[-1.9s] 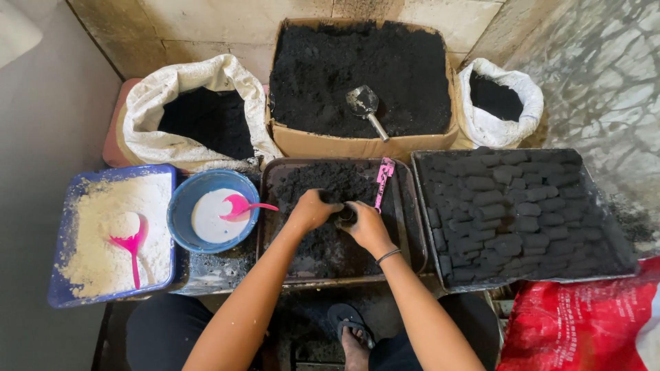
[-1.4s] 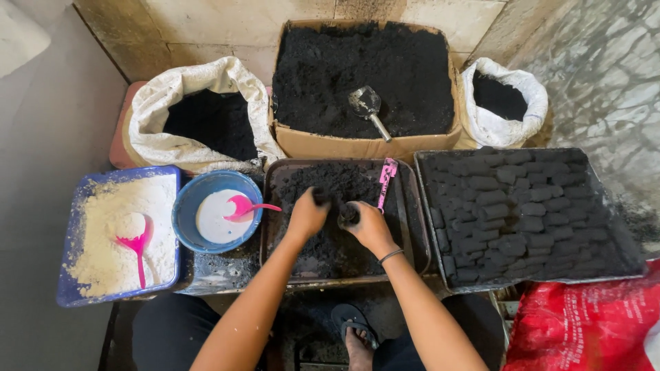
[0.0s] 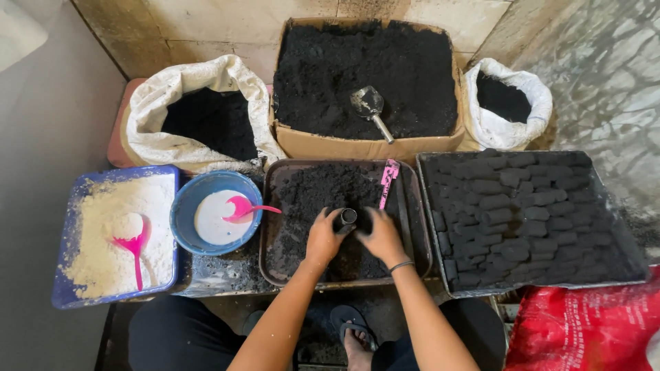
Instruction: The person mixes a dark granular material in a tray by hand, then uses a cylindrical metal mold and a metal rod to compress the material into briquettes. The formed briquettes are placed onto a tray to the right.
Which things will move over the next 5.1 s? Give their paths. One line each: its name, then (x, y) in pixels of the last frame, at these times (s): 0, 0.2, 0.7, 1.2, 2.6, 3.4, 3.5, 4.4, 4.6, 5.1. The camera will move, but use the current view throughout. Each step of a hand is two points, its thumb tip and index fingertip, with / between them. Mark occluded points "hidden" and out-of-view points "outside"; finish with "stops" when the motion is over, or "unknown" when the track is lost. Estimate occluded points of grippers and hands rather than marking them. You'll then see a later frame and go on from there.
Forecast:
long metal rod: (404, 221) (404, 221) (404, 221) (404, 221) (427, 171) (380, 174) (374, 179) (365, 186) stops
right hand: (358, 234)/(366, 209) (359, 237)/(354, 219) (357, 216)/(351, 197) (349, 209)/(354, 202) (421, 168)/(420, 176) (370, 176)/(377, 183) (361, 183)/(373, 179) (356, 193)/(362, 198) (354, 187)/(361, 193) (347, 198)/(356, 198)

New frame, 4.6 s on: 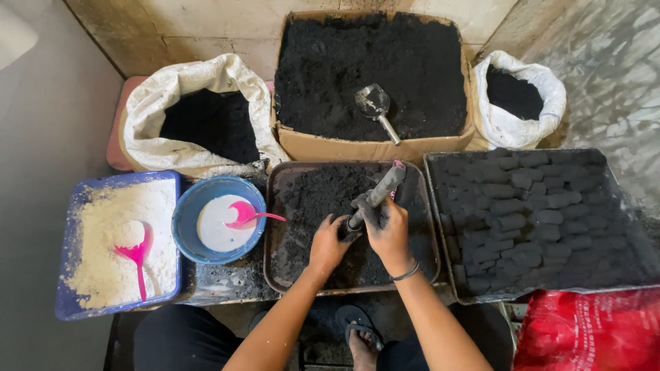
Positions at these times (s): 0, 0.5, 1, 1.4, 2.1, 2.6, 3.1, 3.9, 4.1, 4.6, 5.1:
long metal rod: (375, 198) (374, 197) (395, 186) (366, 203) (365, 193) (373, 197) (384, 194) (385, 192) (389, 191) (398, 187) (393, 190)
right hand: (363, 199)/(370, 205) (356, 210)/(365, 210) (375, 199)/(384, 206) (350, 216)/(358, 219) (351, 206)/(361, 210) (357, 211)/(367, 213) (363, 205)/(375, 205) (365, 200)/(373, 209) (367, 201)/(376, 206) (377, 198)/(384, 200) (375, 195)/(381, 201)

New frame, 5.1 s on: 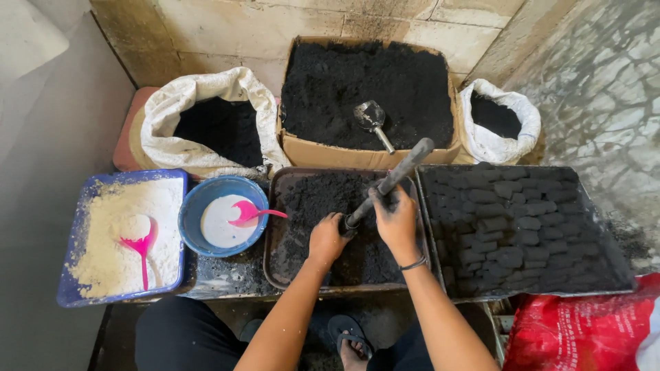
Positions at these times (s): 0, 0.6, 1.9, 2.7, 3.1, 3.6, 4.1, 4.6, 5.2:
long metal rod: (389, 182) (368, 192) (387, 178) (379, 196) (377, 193) (385, 189) (374, 198) stops
right hand: (373, 184)/(378, 190) (353, 201)/(362, 202) (368, 188)/(379, 187) (360, 202)/(371, 207) (359, 199)/(370, 203) (365, 190)/(377, 196) (357, 205)/(366, 207) stops

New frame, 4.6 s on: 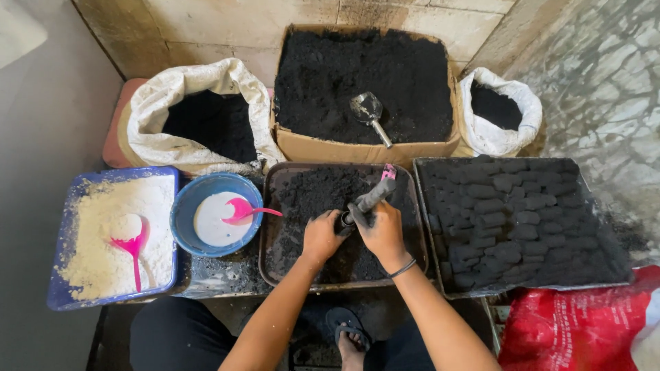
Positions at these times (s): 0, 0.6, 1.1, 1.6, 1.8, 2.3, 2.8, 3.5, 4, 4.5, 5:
long metal rod: (369, 201) (369, 199) (389, 210) (371, 191) (374, 191) (373, 187) (386, 189) (370, 190) stops
right hand: (354, 208)/(363, 211) (353, 204)/(359, 208) (366, 209)/(370, 211) (351, 205)/(358, 206) (353, 201)/(363, 204) (351, 199)/(360, 204) (362, 196)/(373, 206) (348, 200)/(357, 206) stops

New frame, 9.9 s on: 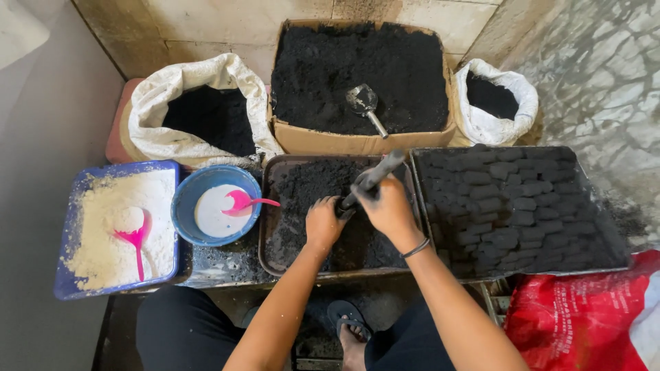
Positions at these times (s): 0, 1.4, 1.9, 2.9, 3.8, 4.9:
long metal rod: (371, 180) (382, 181) (369, 177) (392, 187) (376, 185) (368, 183)
right hand: (353, 188)/(358, 187) (362, 183)/(366, 187) (351, 188)/(359, 186) (375, 183)/(381, 190) (355, 186)/(361, 189) (351, 188)/(356, 195)

